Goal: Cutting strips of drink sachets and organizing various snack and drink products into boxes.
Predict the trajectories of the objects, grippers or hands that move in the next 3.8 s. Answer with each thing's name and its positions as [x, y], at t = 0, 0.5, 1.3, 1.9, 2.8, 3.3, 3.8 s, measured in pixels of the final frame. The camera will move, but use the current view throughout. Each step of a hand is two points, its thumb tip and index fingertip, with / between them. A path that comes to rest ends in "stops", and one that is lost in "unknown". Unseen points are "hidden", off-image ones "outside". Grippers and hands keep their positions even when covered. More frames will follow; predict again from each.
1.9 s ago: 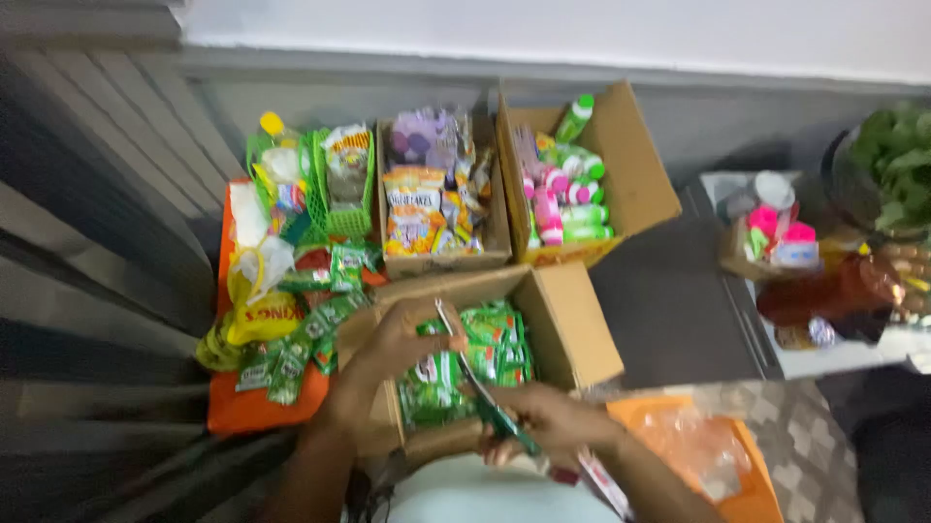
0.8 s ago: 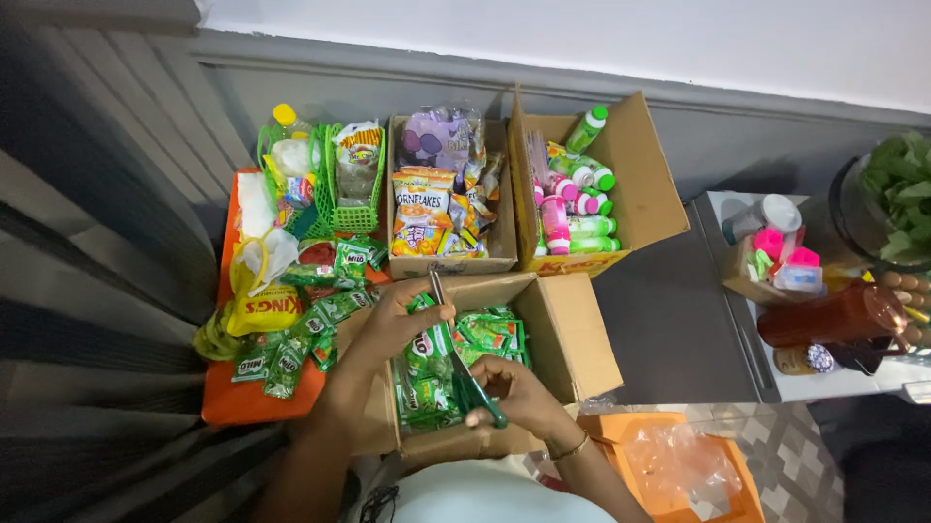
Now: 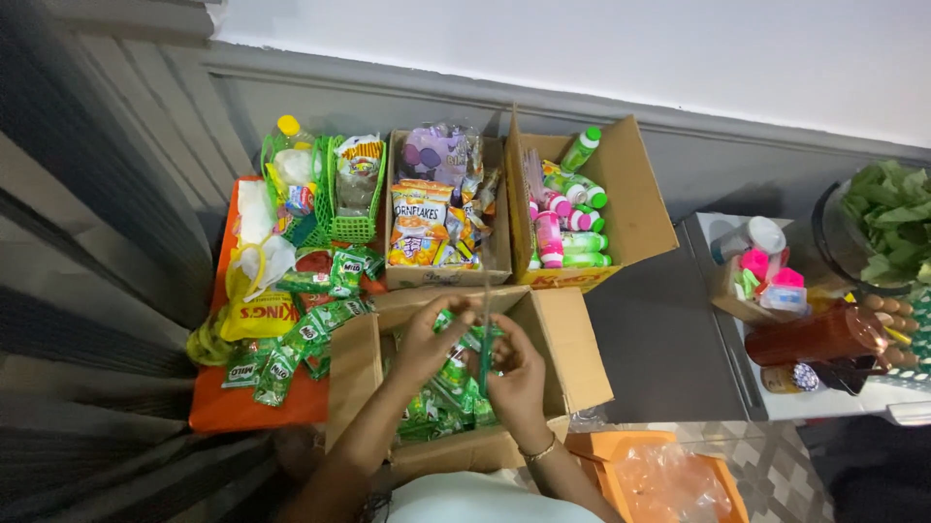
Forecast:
green-handled scissors: [484, 346] [517, 320] [475, 390] [477, 391] [478, 373] [413, 336] [439, 313]
short green Milo sachet strip: [458, 352] [445, 317] [431, 307] [443, 306] [450, 353] hidden hidden
left hand: [473, 317]/[476, 305] [437, 347]/[438, 325] [422, 336]/[431, 303] [426, 342]/[434, 314] [445, 363]/[441, 330] [424, 328]/[436, 327] [435, 340]/[437, 330]
right hand: [465, 358]/[487, 314] [495, 356]/[519, 312] [487, 438]/[469, 381] [478, 442]/[473, 386] [472, 412]/[477, 365] [457, 397]/[437, 384] [453, 343]/[458, 359]

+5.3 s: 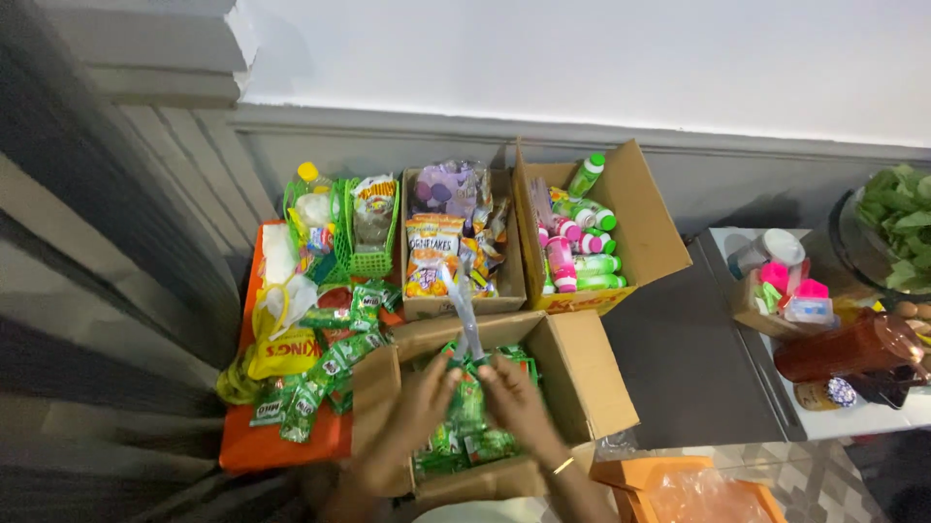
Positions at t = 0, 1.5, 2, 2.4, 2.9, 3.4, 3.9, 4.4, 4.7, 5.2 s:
green-handled scissors: [468, 320] [437, 339] [439, 368] [440, 358] [457, 355] [455, 342] [528, 313] [535, 324] [502, 402] [470, 418]
green Milo sachet strip: [310, 395] [310, 395] [310, 395] [302, 386] [321, 370] [324, 318] [473, 355] [468, 372] [407, 347] [384, 351]
left hand: [453, 371]/[449, 364] [443, 365]/[436, 369] [390, 379]/[395, 375] [339, 361]/[335, 337] [317, 356]/[299, 336] [304, 327]/[296, 296] [466, 410]/[456, 335] [454, 392]/[464, 371] [415, 356]/[419, 336] [406, 367]/[415, 327]
right hand: [484, 371]/[488, 383] [455, 388]/[457, 366] [438, 404]/[442, 365] [442, 392]/[437, 351] [459, 387]/[454, 350] [455, 383]/[447, 347] [507, 362]/[512, 322] [512, 361]/[523, 328] [498, 440]/[499, 388] [481, 462]/[464, 424]

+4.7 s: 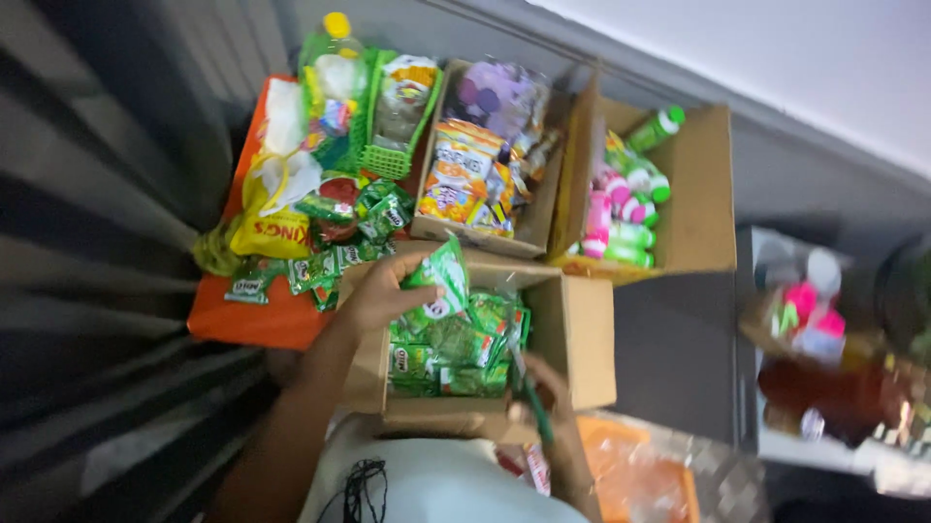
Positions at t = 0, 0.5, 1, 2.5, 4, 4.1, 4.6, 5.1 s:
green-handled scissors: [521, 370] [485, 378] [488, 372] [496, 375] [594, 296] [595, 303] [500, 392] [498, 389]
green Milo sachet strip: [442, 288] [430, 291] [435, 295] [454, 324] [479, 334] [484, 324] [433, 285] [447, 309]
left hand: [440, 293]/[447, 272] [432, 307]/[451, 265] [444, 313]/[463, 278] [463, 337]/[493, 310] [464, 366]/[481, 344] [465, 334]/[478, 320] [428, 318]/[440, 276] [440, 340]/[474, 287]
right hand: [510, 409]/[519, 352] [491, 430]/[474, 379] [495, 427]/[477, 369] [475, 417]/[482, 369] [550, 313]/[577, 292] [556, 316]/[582, 295] [504, 448]/[493, 389] [498, 439]/[489, 388]

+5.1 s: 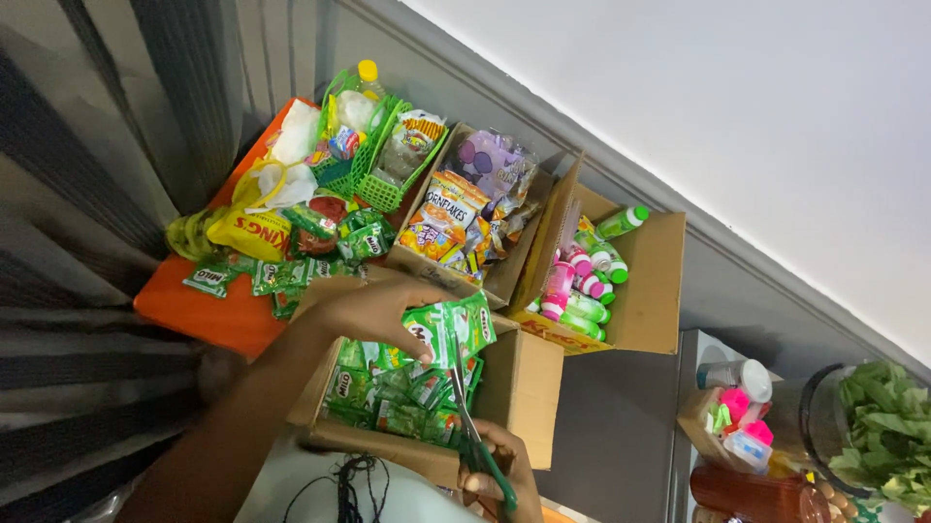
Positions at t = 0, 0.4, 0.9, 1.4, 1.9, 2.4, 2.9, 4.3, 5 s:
green-handled scissors: [468, 426] [456, 411] [450, 408] [446, 406] [474, 379] [433, 348] [447, 336] hidden [520, 240]
green Milo sachet strip: [444, 330] [443, 338] [444, 337] [445, 351] [431, 352] hidden hidden hidden hidden
long green Milo sachet strip: [291, 275] [291, 275] [291, 275] [291, 275] [291, 275] [307, 272] [322, 257] [557, 196] [385, 311]
left hand: [425, 364]/[463, 319] [419, 371]/[457, 318] [419, 375]/[464, 310] [415, 385]/[446, 342] [426, 366]/[434, 346] [308, 283]/[314, 263] [301, 271]/[303, 248] [517, 172]/[515, 15] [278, 352]/[322, 283]
right hand: [465, 475]/[457, 426] [454, 464]/[449, 413] [443, 462]/[444, 411] [433, 461]/[434, 406] [439, 419]/[464, 384] [412, 375]/[428, 339] [427, 360]/[441, 328] [406, 314]/[407, 298] [507, 251]/[498, 235]

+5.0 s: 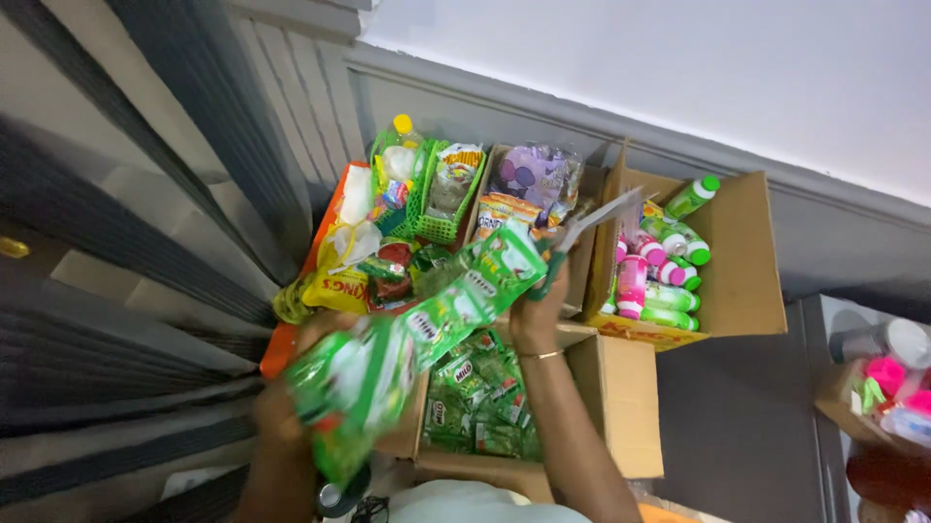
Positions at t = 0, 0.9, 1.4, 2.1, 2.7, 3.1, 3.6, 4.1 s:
green-handled scissors: [564, 240] [451, 427] [470, 406] [563, 373] [547, 444] [545, 454] [541, 444] [543, 444]
long green Milo sachet strip: [422, 331] [463, 367] [434, 376] [499, 376] [493, 330] [510, 349] stops
left hand: [333, 380]/[367, 314] [477, 378]/[488, 353] [444, 345]/[445, 328] [500, 389]/[504, 365] [486, 356]/[497, 297] [499, 378]/[515, 326] [505, 378]/[523, 337] [507, 379]/[524, 336]
right hand: [551, 253]/[542, 239] [437, 450]/[438, 399] [460, 416]/[456, 385] [517, 400]/[538, 375] [543, 504]/[543, 441] [535, 507]/[532, 444] [535, 501]/[532, 445] [535, 496]/[536, 436]

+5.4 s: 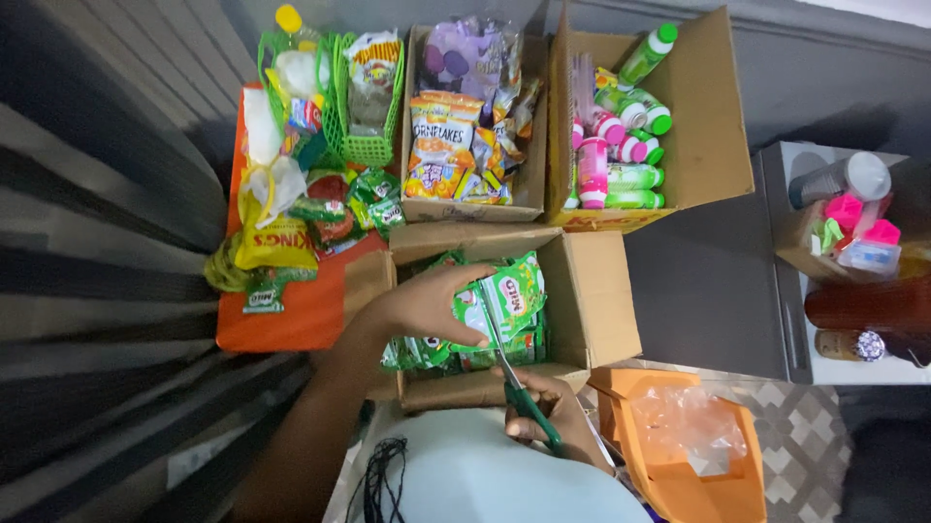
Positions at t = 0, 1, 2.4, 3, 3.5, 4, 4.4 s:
green-handled scissors: [509, 375] [529, 325] [497, 356] [497, 357] [503, 359] [500, 356] [540, 309]
long green Milo sachet strip: [490, 302] [485, 324] [444, 273] [448, 274] [460, 295] [459, 295] [485, 315]
left hand: [479, 346]/[499, 281] [502, 364]/[522, 295] [452, 274]/[461, 240] [460, 277]/[469, 242] [473, 304]/[486, 260] [472, 306]/[488, 253] [500, 324]/[509, 257]
right hand: [505, 429]/[495, 372] [494, 364]/[515, 320] [503, 420]/[487, 370] [502, 416]/[487, 370] [503, 415]/[487, 368] [494, 411]/[487, 369] [501, 348]/[528, 301]

